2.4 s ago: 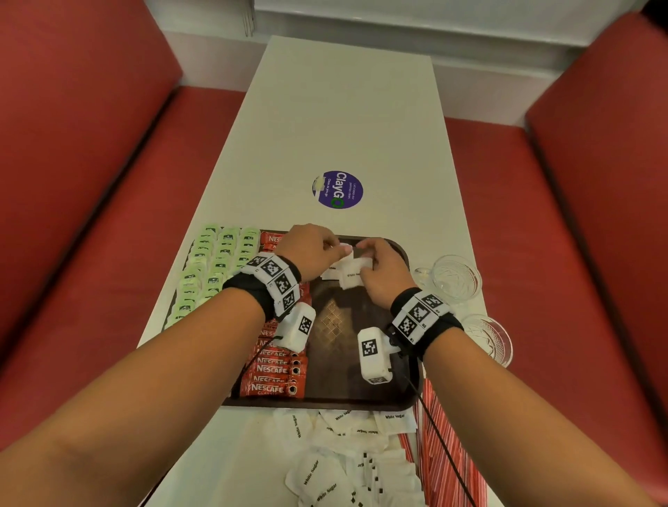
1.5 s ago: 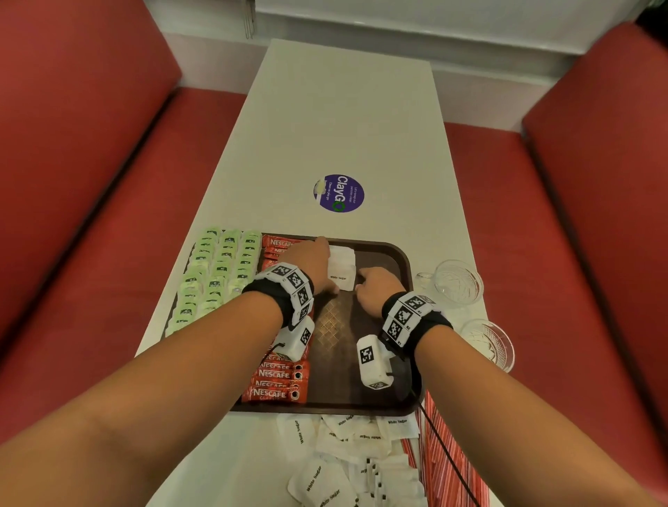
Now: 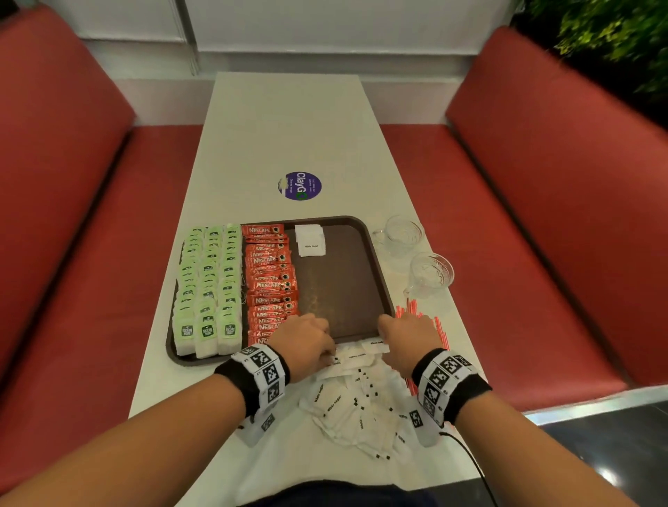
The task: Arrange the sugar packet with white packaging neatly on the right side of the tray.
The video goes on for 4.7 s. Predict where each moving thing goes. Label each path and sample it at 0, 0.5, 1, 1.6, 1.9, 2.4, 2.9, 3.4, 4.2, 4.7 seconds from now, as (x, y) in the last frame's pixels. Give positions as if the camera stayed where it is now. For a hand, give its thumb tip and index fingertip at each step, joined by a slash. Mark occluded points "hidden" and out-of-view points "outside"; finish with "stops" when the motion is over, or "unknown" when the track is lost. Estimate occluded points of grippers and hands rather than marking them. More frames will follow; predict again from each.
white sugar packet: hidden (329, 337) (325, 310) (314, 246) (314, 247) (321, 248) hidden hidden hidden hidden
white sugar packet: hidden (371, 344) (367, 304) (352, 269) (351, 258) (341, 254) (316, 250) stops
white sugar packet: hidden (330, 367) (330, 367) (330, 367) (330, 367) (330, 367) (330, 367) (330, 367) (336, 366) (329, 319)
white sugar packet: hidden (356, 358) (356, 358) (356, 358) (356, 358) (356, 358) (356, 358) (356, 358) (355, 359) (355, 318)
left hand: (338, 356)/(337, 351) (314, 325)/(330, 329) (319, 300)/(318, 302) (306, 245)/(301, 236) (307, 245)/(293, 231) (335, 236)/(329, 236) (308, 253)/(299, 253) (313, 249)/(302, 241) (326, 370)/(327, 369) (316, 307)/(321, 313)
right hand: (386, 346)/(383, 331) (377, 347)/(383, 348) (357, 319)/(360, 307) (350, 256)/(340, 263) (355, 263)/(349, 240) (342, 256)/(347, 237) (354, 306)/(355, 294) (361, 352)/(359, 343) (360, 354)/(361, 361) (355, 313)/(360, 323)

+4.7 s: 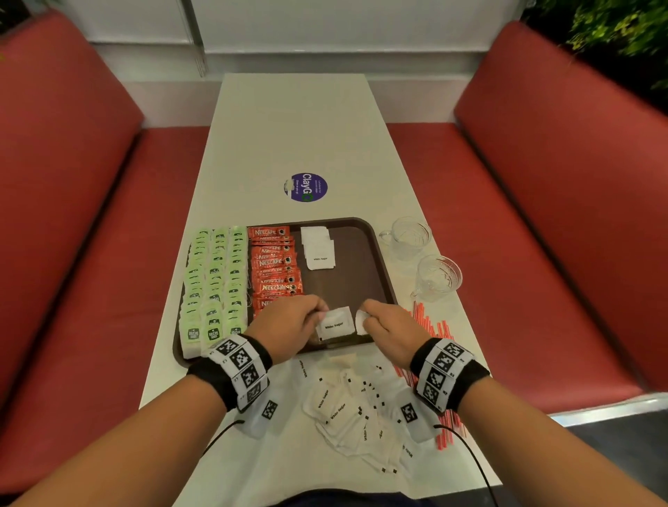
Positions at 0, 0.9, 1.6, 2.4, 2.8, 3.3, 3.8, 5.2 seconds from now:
white sugar packet: (335, 323) (321, 258) (321, 258) hidden hidden hidden hidden hidden
white sugar packet: (361, 322) (356, 254) (340, 234) (331, 255) (321, 262) stops
left hand: (322, 311)/(327, 317) (317, 264)/(303, 247) (314, 263)/(303, 247) (325, 252)/(317, 257) (315, 260)/(307, 254) (327, 262)/(315, 255) (362, 390)/(347, 377) (329, 296)/(336, 278)
right hand: (362, 317)/(366, 327) (350, 253)/(354, 265) (332, 231)/(330, 241) (335, 239)/(337, 247) (355, 303)/(358, 298) (373, 384)/(367, 362) (366, 391)/(385, 369) (327, 305)/(335, 307)

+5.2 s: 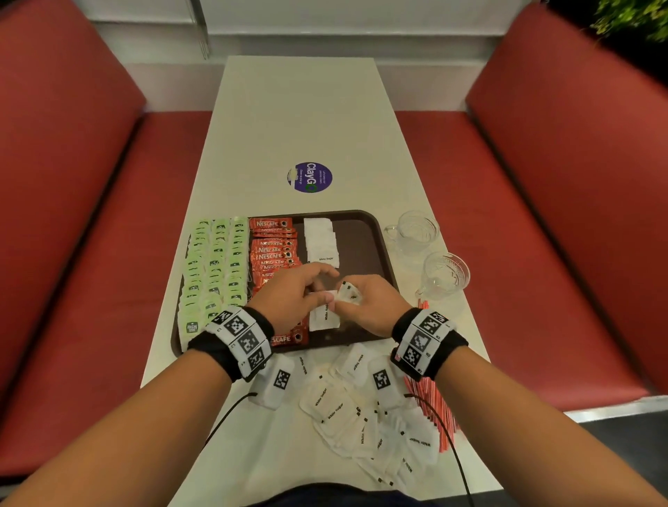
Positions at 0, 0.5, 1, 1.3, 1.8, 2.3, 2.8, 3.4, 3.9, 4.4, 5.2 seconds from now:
white sugar packet: (324, 316) (328, 283) (325, 262) (326, 261) (334, 261) hidden hidden hidden hidden hidden hidden
white sugar packet: (349, 294) (354, 274) (363, 278) (365, 274) (365, 254) (350, 231) (331, 247) (338, 249) (331, 252) stops
white sugar packet: hidden hidden (358, 273) (363, 270) (372, 258) (371, 247) (368, 255) (366, 263) (368, 263) (359, 254) (336, 246)
left hand: (331, 293)/(339, 275) (321, 284)/(323, 280) (318, 256)/(313, 255) (318, 250)/(306, 246) (344, 247)/(328, 250) (342, 257)/(343, 257) (319, 256)/(315, 256) (340, 251)/(312, 230) (343, 249)/(316, 234) (353, 246)/(353, 248) (331, 240)/(331, 240)
right hand: (328, 302)/(337, 304) (339, 285)/(344, 294) (361, 278)/(354, 276) (371, 280)/(356, 266) (362, 264)/(363, 263) (359, 253)/(359, 248) (367, 257)/(359, 256) (364, 263)/(356, 262) (368, 264)/(360, 264) (355, 252)/(346, 255) (344, 248)/(345, 258)

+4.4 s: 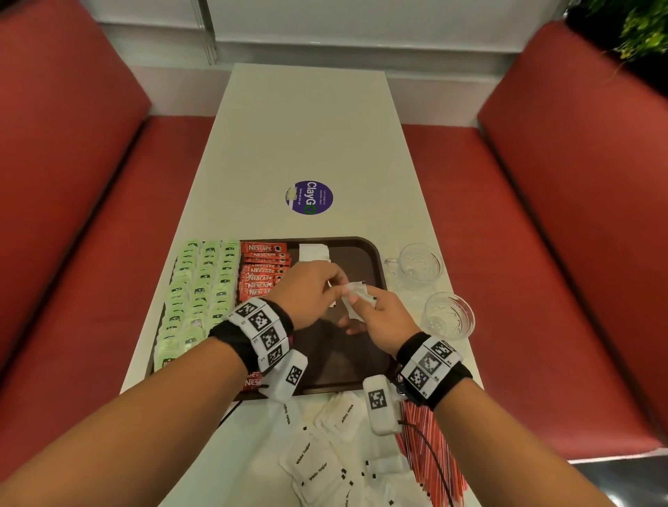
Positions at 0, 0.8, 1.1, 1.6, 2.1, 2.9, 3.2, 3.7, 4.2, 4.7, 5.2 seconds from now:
white sugar packet: (353, 296) (328, 286) (317, 293) (321, 299) (327, 300) hidden hidden hidden hidden hidden hidden
white sugar packet: hidden (354, 292) (360, 297) (362, 302) (348, 306) (319, 307) (323, 305) (326, 307) (319, 306) stops
white sugar packet: hidden hidden hidden hidden hidden hidden hidden hidden (281, 424) (277, 448) (282, 388)
white sugar packet: hidden hidden hidden hidden hidden hidden hidden hidden (328, 403) (339, 387) (343, 380)
left hand: (347, 286)/(347, 288) (324, 279)/(324, 278) (308, 290)/(309, 288) (314, 292)/(309, 287) (328, 292)/(327, 294) (314, 296)/(310, 298) (322, 309)/(316, 297) (331, 324)/(328, 316) (279, 421)/(299, 402) (280, 447)/(284, 425) (296, 393)/(290, 365)
right hand: (349, 293)/(340, 294) (337, 289)/(338, 299) (351, 305)/(349, 301) (359, 308)/(361, 305) (350, 298)/(352, 304) (334, 400)/(326, 380) (342, 415)/(321, 391) (351, 429)/(338, 404) (330, 408)/(337, 396) (338, 393)/(341, 384) (332, 377)/(324, 372)

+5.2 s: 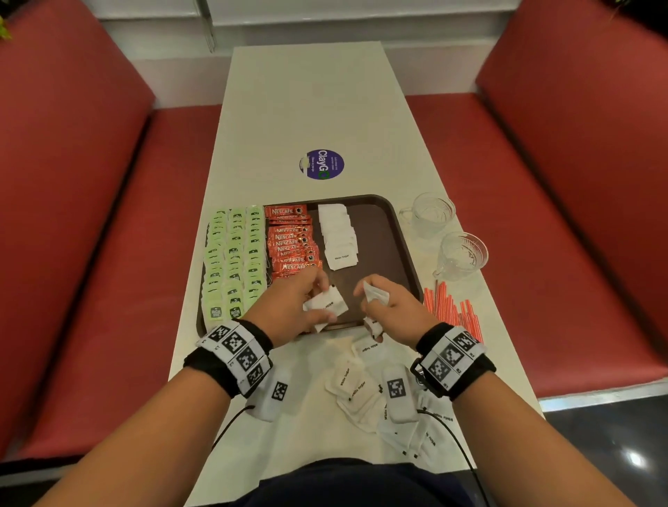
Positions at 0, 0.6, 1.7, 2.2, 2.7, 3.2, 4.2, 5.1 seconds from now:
white sugar packet: (326, 305) (356, 266) (349, 253) (347, 249) (347, 249) (347, 249) hidden hidden
white sugar packet: (375, 304) (393, 257) (366, 250) (370, 237) (367, 241) (358, 231) (346, 259) (346, 268)
white sugar packet: hidden hidden hidden hidden (383, 221) (379, 228) (370, 229) (346, 254)
left hand: (335, 318)/(328, 293) (353, 271)/(352, 263) (348, 263)/(331, 255) (365, 254)/(355, 248) (352, 242)/(347, 246) (343, 224)/(343, 228) (345, 257)/(329, 251) (334, 247)/(331, 249)
right hand: (365, 303)/(357, 299) (369, 266)/(374, 270) (357, 261)/(351, 258) (358, 244)/(362, 237) (367, 220)/(361, 230) (359, 233)/(360, 236) (369, 232)/(362, 231) (364, 229)/(361, 238)

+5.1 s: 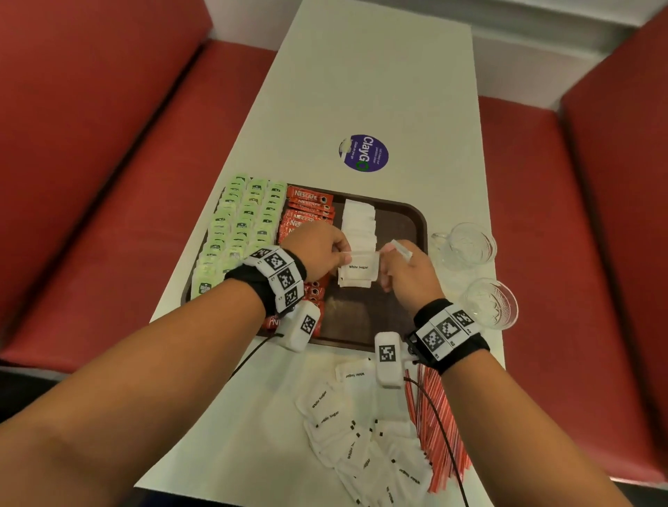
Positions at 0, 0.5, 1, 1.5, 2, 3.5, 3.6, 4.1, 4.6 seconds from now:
white sugar packet: (359, 267) (355, 280) (358, 288) (356, 317) hidden hidden hidden hidden hidden
white sugar packet: (401, 250) (408, 307) (395, 315) (364, 298) (349, 289) (356, 303) (356, 303) hidden hidden
white sugar packet: (355, 374) (355, 374) (355, 374) (355, 374) (355, 374) (372, 292) (369, 289) (357, 303) (357, 297)
left hand: (348, 255)/(345, 256) (346, 269)/(332, 259) (349, 295)/(338, 280) (359, 308)/(354, 303) (339, 291)/(336, 278) (370, 289)/(368, 283) (364, 288)/(364, 281) (354, 295)/(345, 278) (350, 306)/(337, 288)
right hand: (387, 247)/(381, 255) (408, 301)/(399, 297) (404, 318)/(400, 314) (370, 311)/(374, 305) (355, 384)/(351, 357) (371, 292)/(374, 294) (375, 291)/(374, 294) (377, 300)/(380, 312) (366, 289)/(371, 290)

